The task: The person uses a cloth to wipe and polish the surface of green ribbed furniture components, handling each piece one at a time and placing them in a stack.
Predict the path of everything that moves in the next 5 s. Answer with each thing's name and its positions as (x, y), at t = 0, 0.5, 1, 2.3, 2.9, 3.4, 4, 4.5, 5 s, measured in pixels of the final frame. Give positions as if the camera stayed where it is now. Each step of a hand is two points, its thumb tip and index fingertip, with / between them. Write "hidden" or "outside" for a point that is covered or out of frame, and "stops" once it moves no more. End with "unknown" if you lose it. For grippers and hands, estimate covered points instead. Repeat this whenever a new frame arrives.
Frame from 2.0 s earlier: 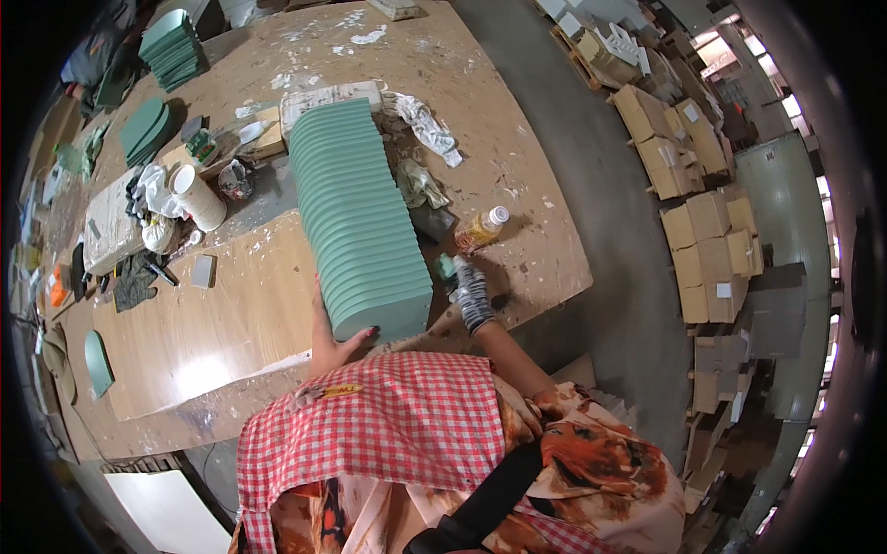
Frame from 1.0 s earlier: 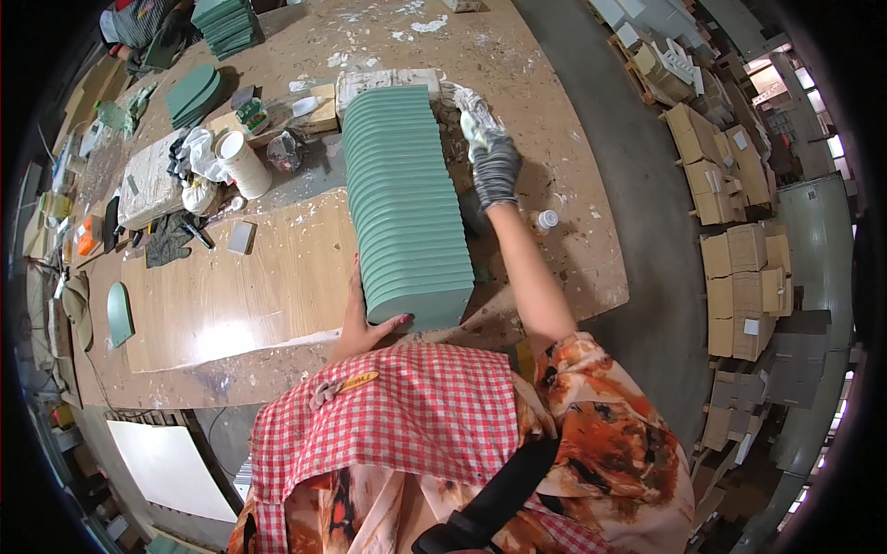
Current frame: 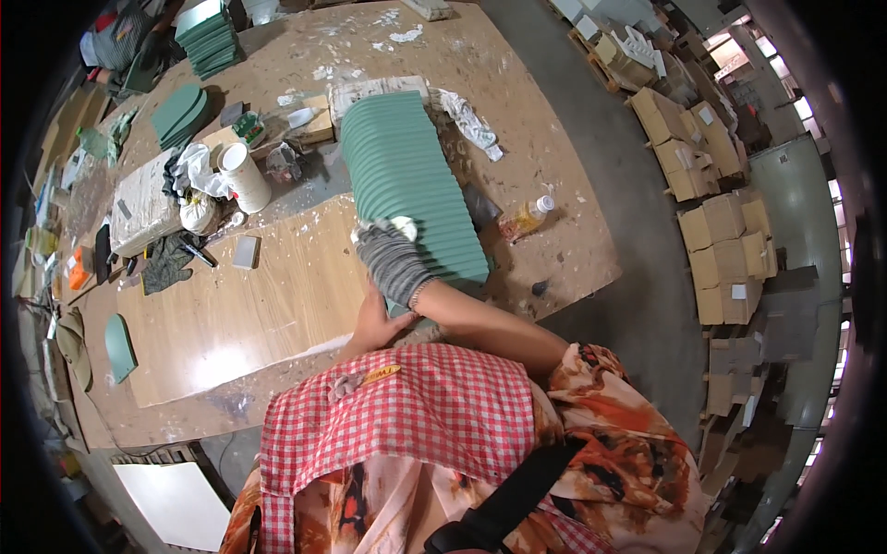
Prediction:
green-stained white cloth: (394, 229) (459, 186) (393, 217) (408, 199) (385, 215) (462, 186) (415, 196) (425, 206) (422, 217)
left hand: (416, 316)/(382, 265) (421, 312)/(367, 253) stops
right hand: (365, 255)/(358, 237) (468, 200)/(456, 184) (366, 247)/(356, 228) (409, 206)/(406, 199) (368, 234)/(367, 227) (454, 189)/(453, 184) (422, 204)/(406, 199) (423, 211)/(413, 201) (429, 229)/(416, 221)

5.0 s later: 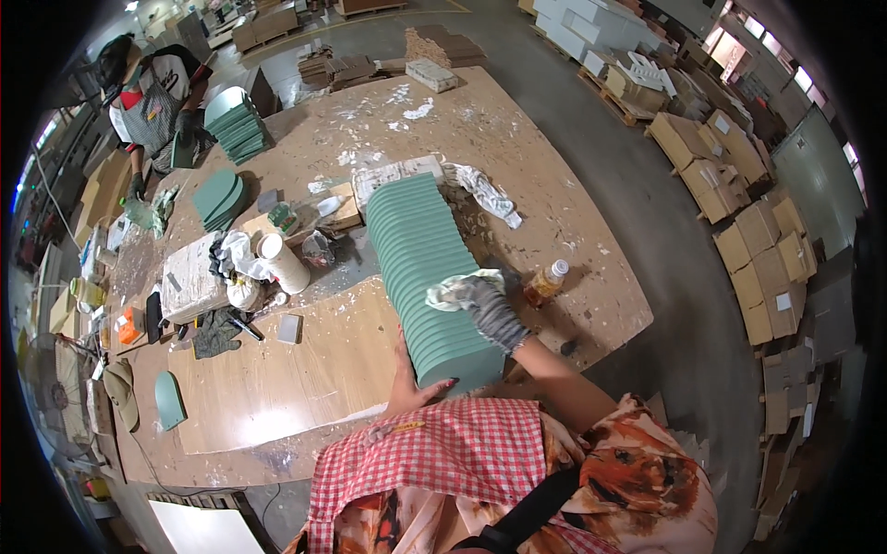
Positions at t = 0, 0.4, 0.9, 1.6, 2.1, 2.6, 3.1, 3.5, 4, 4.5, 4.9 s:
green-stained white cloth: (452, 291) (410, 314) (430, 316) (456, 283) (493, 274) (490, 263) (562, 306) (513, 326) stops
small green sanding pad: (516, 330) (516, 330) (516, 330) (516, 330) (516, 330) (516, 330) (516, 330) (519, 308) (522, 280) (477, 270) (407, 278)
right hand: (459, 303)/(446, 295) (398, 333)/(399, 330) (409, 337)/(400, 332) (453, 290)/(438, 279) (478, 284)/(465, 273) (470, 265)/(464, 266) (548, 322)/(548, 311) (515, 336)/(511, 309) (512, 291)/(512, 275) (490, 274)/(485, 255) (428, 290)/(421, 271)

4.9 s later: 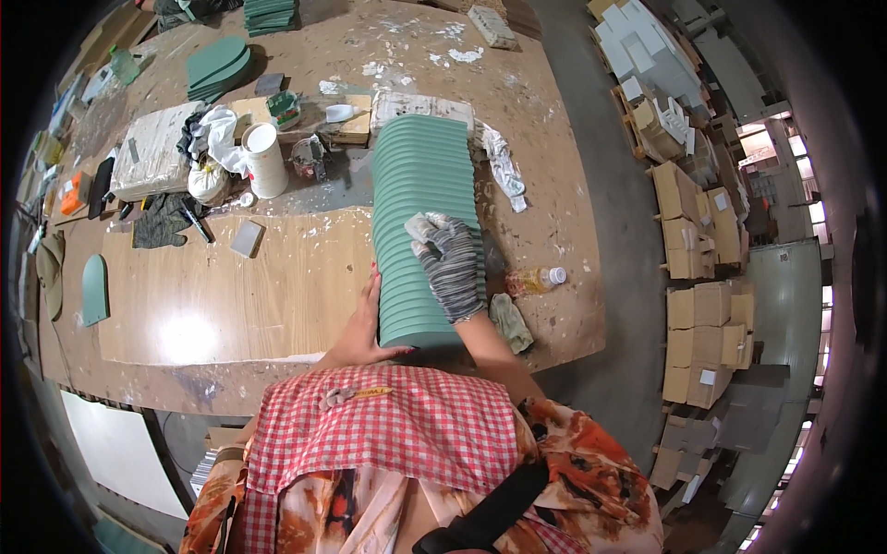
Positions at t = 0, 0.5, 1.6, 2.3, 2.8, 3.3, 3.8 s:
small green sanding pad: (419, 227) (448, 234) (506, 243) (457, 234) (407, 234) (490, 241) (489, 233)
right hand: (428, 245)/(429, 223) (442, 250)/(439, 232) (498, 251)/(506, 239) (455, 246)/(453, 230) (409, 250)/(402, 232) (483, 252)/(486, 236) (481, 240)/(489, 228)

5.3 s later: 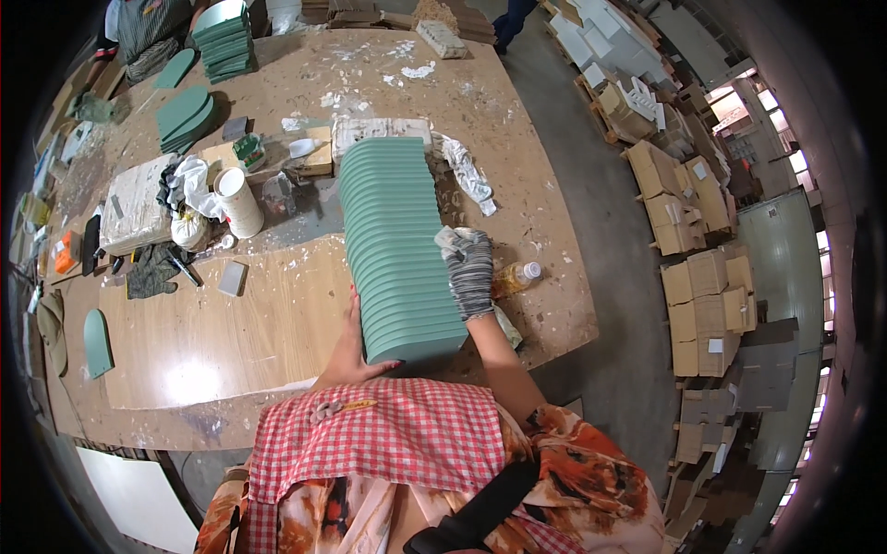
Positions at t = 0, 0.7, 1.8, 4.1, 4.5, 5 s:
green-stained white cloth: (509, 328) (509, 328) (509, 328) (509, 328) (480, 288) (359, 253)
small green sanding pad: (446, 240) (418, 230) (340, 254) hidden hidden hidden
right hand: (443, 244)/(443, 236) (419, 233)/(421, 226) (348, 264)/(343, 256) (459, 317)/(463, 297) (477, 294)/(482, 284) (378, 248)/(371, 238)

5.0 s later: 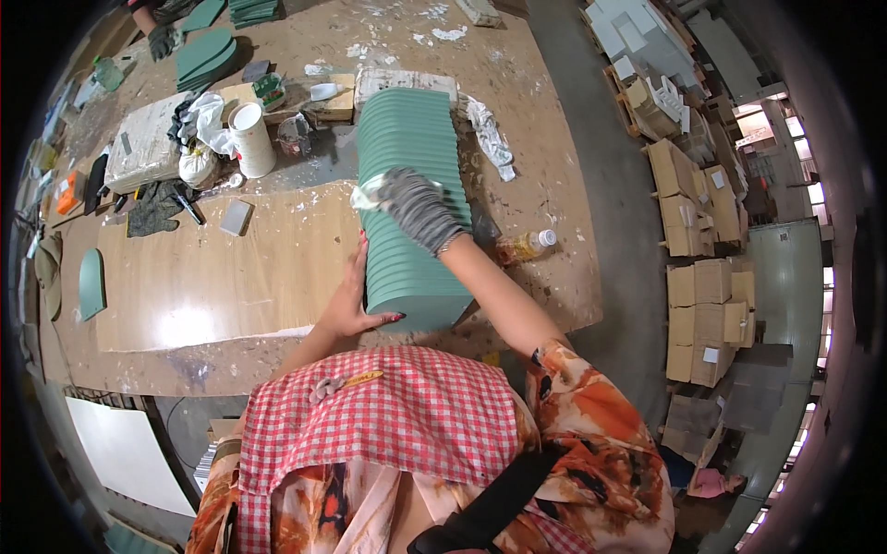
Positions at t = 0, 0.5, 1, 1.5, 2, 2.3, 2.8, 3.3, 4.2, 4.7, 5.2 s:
green-stained white cloth: (377, 194) (380, 192) (449, 189) (374, 190) (395, 174) (371, 183) (377, 177) (434, 200) (490, 270) (495, 291) (495, 291)
left hand: (395, 319)/(365, 240) (397, 318)/(365, 241) (395, 318)/(364, 239) (395, 316)/(363, 240) (395, 319)/(363, 241) (393, 320)/(360, 242) (390, 318)/(359, 241) (393, 317)/(360, 239) (386, 311)/(356, 236) (380, 311)/(352, 237) (388, 315)/(357, 239)
right hand: (392, 200)/(386, 190) (398, 204)/(398, 198) (455, 197)/(449, 185) (387, 200)/(380, 186) (404, 187)/(402, 175) (402, 194)/(397, 183) (395, 191)/(395, 176) (441, 204)/(440, 199) (486, 269)/(485, 266) (463, 280)/(467, 263) (473, 224)/(479, 208)

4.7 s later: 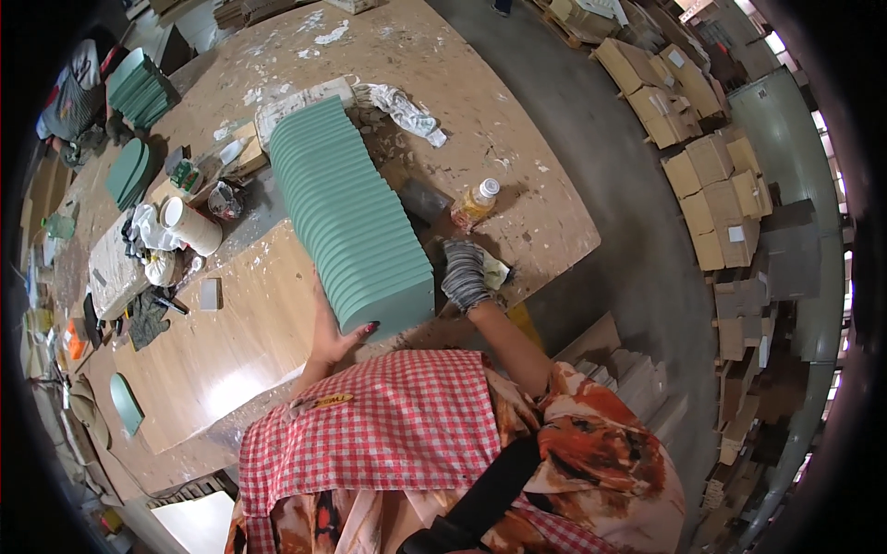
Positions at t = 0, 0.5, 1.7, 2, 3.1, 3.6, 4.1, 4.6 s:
small green sanding pad: hidden (423, 199) (298, 214) (310, 203) (416, 159) (339, 188) (413, 157) (342, 172)
left hand: (370, 329)/(319, 268) (380, 329)/(322, 270) (391, 340)/(327, 278) stops
right hand: (447, 261)/(445, 243) (425, 209)/(427, 189) (308, 218)/(301, 199) (316, 215)/(309, 194) (412, 162)/(418, 152) (345, 198)/(346, 178) (407, 164)/(414, 150) (344, 180)/(342, 164)

